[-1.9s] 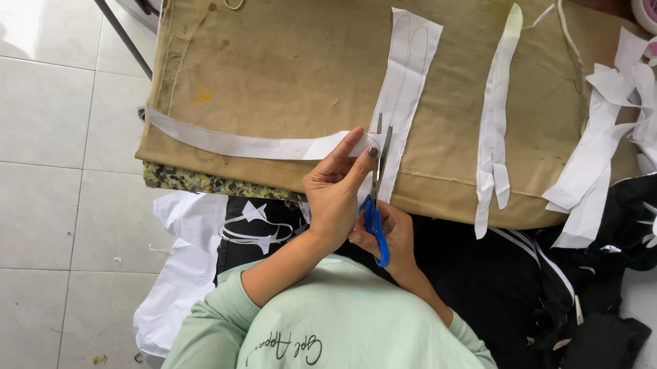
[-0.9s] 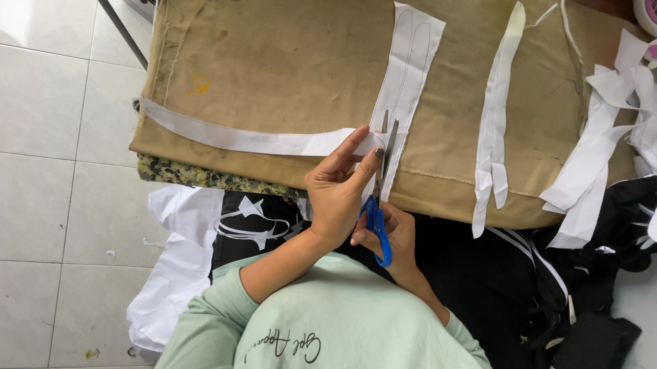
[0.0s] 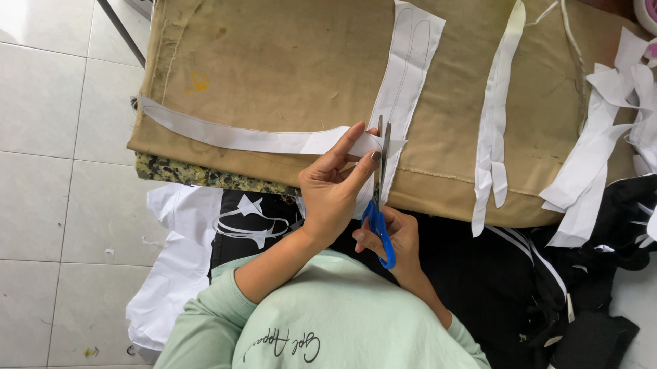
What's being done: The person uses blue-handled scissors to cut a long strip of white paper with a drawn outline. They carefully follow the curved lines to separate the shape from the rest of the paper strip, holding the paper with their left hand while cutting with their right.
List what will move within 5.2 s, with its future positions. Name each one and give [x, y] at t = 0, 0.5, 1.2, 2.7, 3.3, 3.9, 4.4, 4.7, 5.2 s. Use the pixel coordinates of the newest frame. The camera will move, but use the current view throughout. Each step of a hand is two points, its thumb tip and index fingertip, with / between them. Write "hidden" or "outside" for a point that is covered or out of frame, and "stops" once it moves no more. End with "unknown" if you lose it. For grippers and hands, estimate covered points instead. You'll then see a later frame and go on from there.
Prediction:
blue-handled scissors: [377, 197] [381, 200] [383, 207] [382, 216] [430, 191] [373, 216] [394, 200] [353, 173] [371, 211]
long narrow white paper strip with drawn outline: [262, 141] [262, 141] [262, 142] [258, 143] [267, 143] [279, 173] [261, 152] [255, 143] [259, 152]
small pointed white paper scrap: hidden hidden hidden hidden hidden [342, 184] [342, 184] [342, 184] [362, 249]
left hand: [375, 157]/[359, 126] [374, 160]/[356, 127] [372, 169]/[355, 131] [358, 183]/[351, 140] [369, 210]/[358, 153] [261, 141]/[245, 116] [247, 126]/[217, 93] [270, 200]/[258, 191] [300, 210]/[301, 197]
right hand: [353, 233]/[362, 239] [361, 235]/[373, 243] [364, 239]/[380, 249] [368, 247]/[387, 258] [383, 232]/[388, 213] [345, 263]/[356, 250] [364, 218]/[378, 217] [346, 192]/[362, 189] [361, 244]/[369, 231]

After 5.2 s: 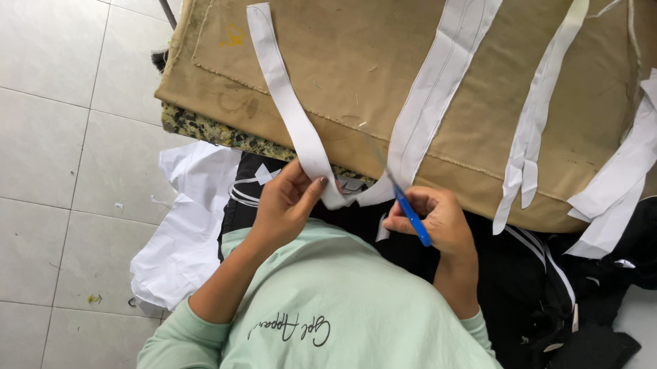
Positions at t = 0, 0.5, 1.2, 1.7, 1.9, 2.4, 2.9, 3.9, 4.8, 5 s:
blue-handled scissors: [397, 192] [431, 170] [376, 195] [377, 211] stops
long narrow white paper strip with drawn outline: [293, 115] [327, 112] [329, 88] [334, 87] [337, 88] [340, 89] [340, 90] stops
left hand: [327, 180]/[330, 168] [354, 163]/[355, 149] [357, 159]/[341, 101] [365, 162]/[351, 104] [367, 163]/[354, 105] [371, 166]/[359, 108] [370, 165]/[357, 107] [356, 152]/[355, 114] [359, 160]/[356, 118] [359, 160]/[355, 118]
right hand: [383, 224]/[392, 212] [369, 208]/[385, 197] [355, 242]/[365, 231] [361, 253]/[373, 242] [362, 249]/[375, 241] [363, 244]/[376, 247] [364, 236]/[377, 245] [364, 233]/[376, 247] stops

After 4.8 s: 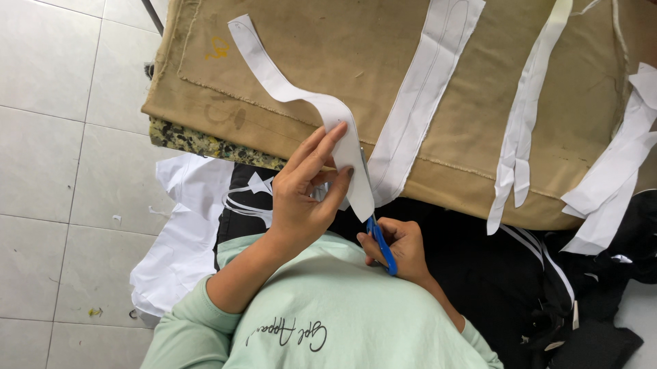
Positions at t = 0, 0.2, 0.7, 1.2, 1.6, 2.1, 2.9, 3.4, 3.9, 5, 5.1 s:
long narrow white paper strip with drawn outline: [322, 103] [323, 104] [322, 107] [323, 109] [323, 112] [323, 112] [332, 125] [337, 132] [341, 137] [349, 135] [347, 135]
left hand: [343, 168]/[338, 128] [344, 169]/[337, 127] [347, 176]/[341, 135] [346, 175]/[340, 138] [346, 178]/[342, 140] [332, 154]/[318, 108] [349, 166]/[329, 118] [353, 172]/[334, 121] [354, 173]/[337, 123] [363, 183]/[351, 139] [363, 183]/[351, 139]

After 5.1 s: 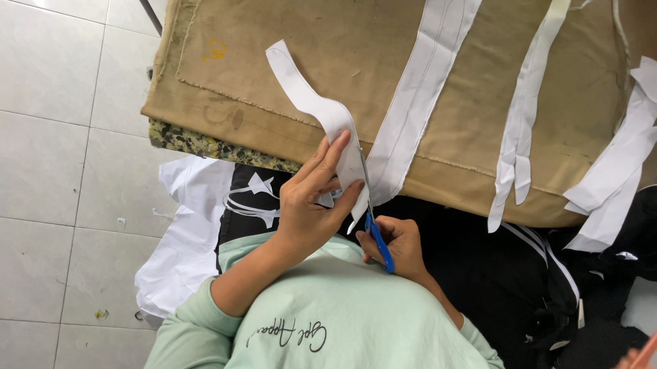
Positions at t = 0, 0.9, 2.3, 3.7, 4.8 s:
long narrow white paper strip with drawn outline: [342, 133] [348, 136] [333, 134] [340, 141] [350, 152]
left hand: [359, 181]/[346, 136] [365, 192]/[353, 147] [340, 153]/[316, 103] [351, 166]/[328, 116] [357, 181]/[341, 135]

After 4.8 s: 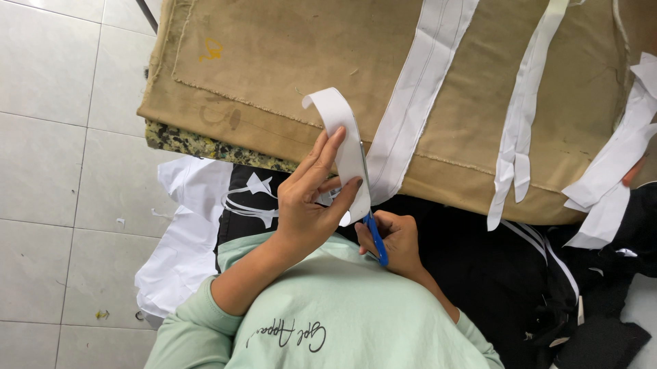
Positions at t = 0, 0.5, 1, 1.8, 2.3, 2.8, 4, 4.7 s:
long narrow white paper strip with drawn outline: [349, 152] [352, 156] [335, 141] [337, 142] [340, 145] [343, 150] [350, 154] [352, 157]
left hand: [356, 180]/[340, 134] [360, 184]/[343, 136] [333, 149]/[327, 107] [345, 165]/[332, 120] [348, 170]/[337, 125] [347, 173]/[337, 133] [356, 180]/[351, 143] [358, 183]/[350, 145]

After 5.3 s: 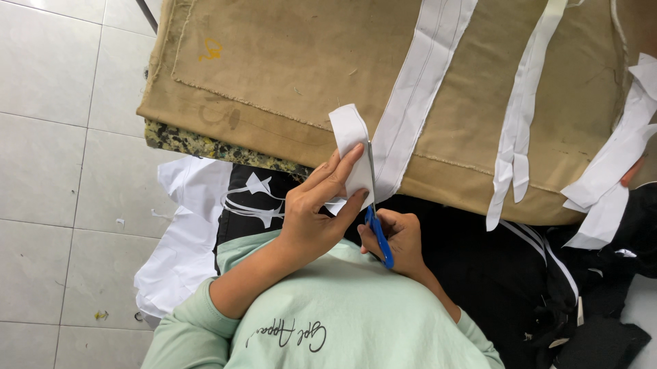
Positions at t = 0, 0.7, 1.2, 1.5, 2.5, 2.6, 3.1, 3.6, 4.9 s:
long narrow white paper strip with drawn outline: [355, 160] [339, 135] [336, 133] [341, 134] [348, 141] [348, 141] [355, 147] [355, 148] [357, 152]
left hand: [361, 189]/[356, 151] [343, 162]/[333, 104] [342, 155]/[326, 107] [348, 160]/[332, 111] [356, 167]/[341, 119] [356, 167]/[342, 122] [361, 172]/[350, 130] [363, 173]/[350, 130] [370, 179]/[360, 130]

